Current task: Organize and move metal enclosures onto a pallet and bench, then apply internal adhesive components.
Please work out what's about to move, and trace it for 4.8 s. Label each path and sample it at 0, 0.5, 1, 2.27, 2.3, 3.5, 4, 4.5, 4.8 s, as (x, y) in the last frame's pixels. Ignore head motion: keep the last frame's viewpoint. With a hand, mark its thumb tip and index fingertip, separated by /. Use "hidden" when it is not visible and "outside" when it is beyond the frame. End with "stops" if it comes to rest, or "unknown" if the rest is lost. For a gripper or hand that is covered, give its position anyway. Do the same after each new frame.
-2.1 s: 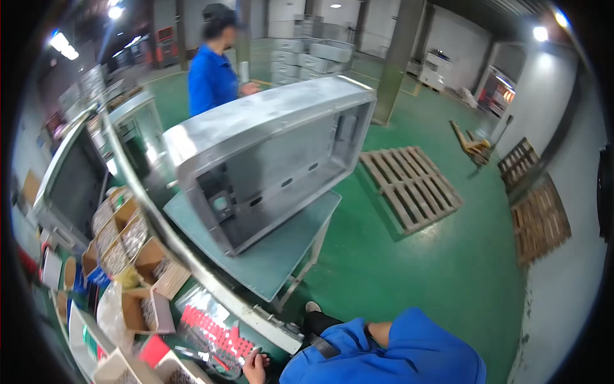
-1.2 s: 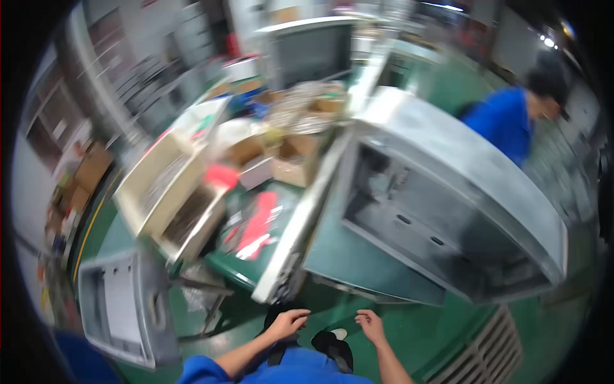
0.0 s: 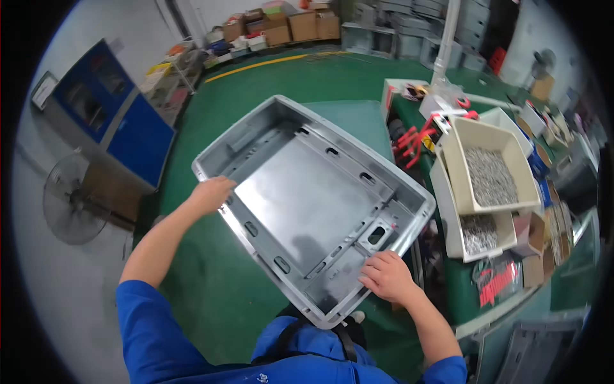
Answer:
gray metal enclosure: (312, 206) (317, 209) (314, 212) (413, 239) (412, 242) (437, 370) (437, 376) (435, 374) (428, 373)
left hand: (228, 192)/(232, 187) (215, 165)/(215, 158) (217, 156)/(216, 148) (440, 163)/(442, 161) (444, 169)/(446, 167) (482, 309)/(482, 306) (463, 326)/(463, 324) (455, 330)/(455, 328) (443, 328)/(442, 326)
right hand: (362, 279)/(368, 273) (361, 281)/(377, 286) (359, 281)/(372, 287) (358, 267)/(351, 277) (360, 269)/(352, 278) outside outside outside outside

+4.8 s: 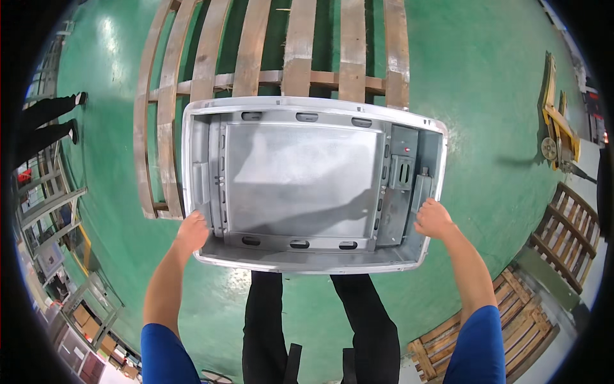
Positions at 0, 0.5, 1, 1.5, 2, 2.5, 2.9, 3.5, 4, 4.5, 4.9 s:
gray metal enclosure: (312, 184) (312, 186) (296, 187) (300, 183) (299, 183) (298, 183) (316, 182) stops
left hand: (201, 232)/(198, 233) (213, 238)/(210, 237) (275, 264)/(264, 264) (287, 259)/(273, 259) (285, 261)/(270, 262) (289, 262)/(274, 261) (286, 273)/(275, 268) (165, 306)/(160, 292) (186, 360)/(185, 350) (179, 357)/(177, 342) (167, 332)/(168, 320)
right hand: (417, 225)/(426, 221) (417, 230)/(423, 224) (421, 239)/(426, 230) (425, 237)/(427, 230) (425, 241)/(426, 232) (426, 243)/(426, 233) (410, 278)/(411, 264) outside/(324, 376) (313, 383)/(311, 378) outside/(308, 381) (289, 381)/(288, 376)

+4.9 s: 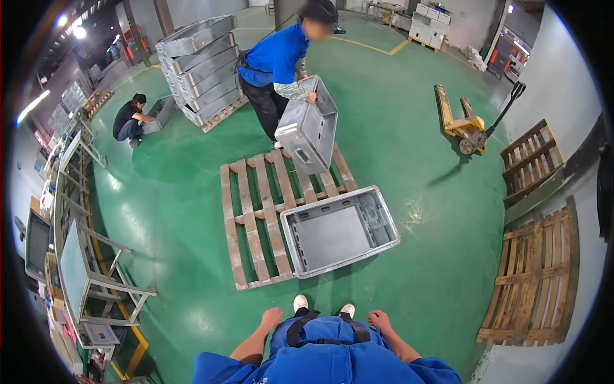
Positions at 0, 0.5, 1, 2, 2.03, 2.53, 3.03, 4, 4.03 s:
left hand: (281, 313)/(280, 310) (281, 320)/(279, 316) (280, 324)/(278, 320) (321, 329)/(314, 323) (326, 329)/(317, 323) (350, 331)/(340, 329) (349, 330)/(341, 328) (317, 361)/(311, 358) (313, 363)/(307, 361)
right hand: (371, 315)/(369, 315) (369, 322)/(368, 322) (370, 319)/(369, 319) (367, 285)/(368, 284) (366, 282)/(367, 280) (360, 267)/(358, 258) (360, 266)/(357, 257) (385, 311)/(384, 306) (378, 312)/(378, 308)

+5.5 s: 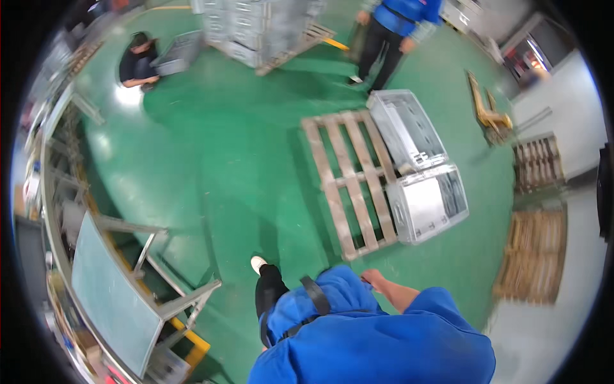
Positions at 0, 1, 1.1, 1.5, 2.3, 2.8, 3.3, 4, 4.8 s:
left hand: (284, 325)/(280, 318) (236, 312)/(235, 303) (236, 312)/(235, 303) (237, 310)/(236, 301) (237, 321)/(238, 310) (292, 338)/(292, 324) (352, 305)/(353, 298) (414, 269)/(416, 262) (455, 274)/(446, 270)
right hand: (360, 280)/(362, 283) (325, 268)/(324, 269) (323, 266)/(323, 268) (324, 266)/(323, 268) (343, 319)/(343, 319) (384, 318)/(382, 318) (407, 326)/(404, 325) (463, 277)/(460, 280) (461, 239)/(460, 239)

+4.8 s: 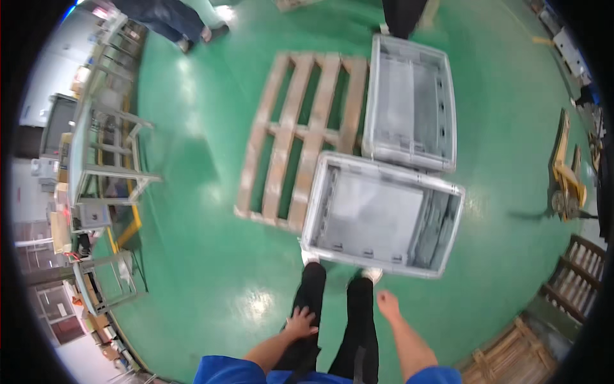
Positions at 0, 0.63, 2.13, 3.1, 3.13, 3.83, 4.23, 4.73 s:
gray metal enclosure: (382, 214) (371, 213) (369, 214) (374, 209) stops
left hand: (316, 330)/(313, 314) (314, 319)/(309, 309) (315, 315)/(310, 307) (314, 318)/(310, 310) (314, 318)/(310, 310) (311, 308)/(306, 299) (310, 312)/(305, 304) (311, 312)/(307, 306)
right hand: (377, 295)/(378, 294) (373, 269)/(373, 262) (378, 270)/(379, 262) (383, 269)/(384, 260) (383, 269)/(384, 260) (371, 313)/(378, 301) (351, 321)/(364, 305) (353, 321)/(364, 308)

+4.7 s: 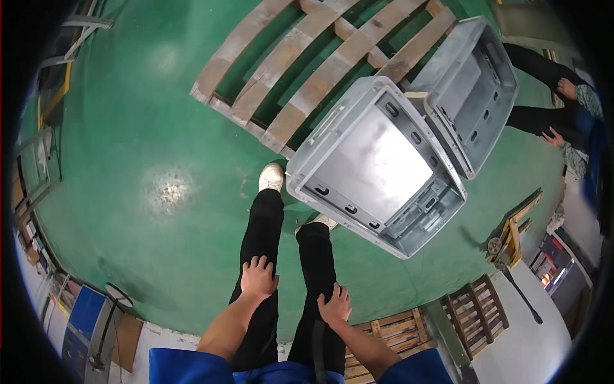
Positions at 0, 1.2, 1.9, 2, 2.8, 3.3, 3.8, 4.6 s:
left hand: (276, 277)/(270, 265) (275, 274)/(268, 264) (274, 274)/(268, 263) (275, 274)/(269, 263) (277, 273)/(270, 262) (279, 273)/(273, 262) (279, 280)/(274, 270) (212, 334)/(211, 323)
right hand: (323, 297)/(338, 284) (323, 289)/(335, 276) (322, 289)/(336, 276) (323, 289)/(337, 276) (325, 293)/(340, 282) (325, 298)/(340, 287) (330, 301)/(343, 289) (282, 327)/(294, 322)

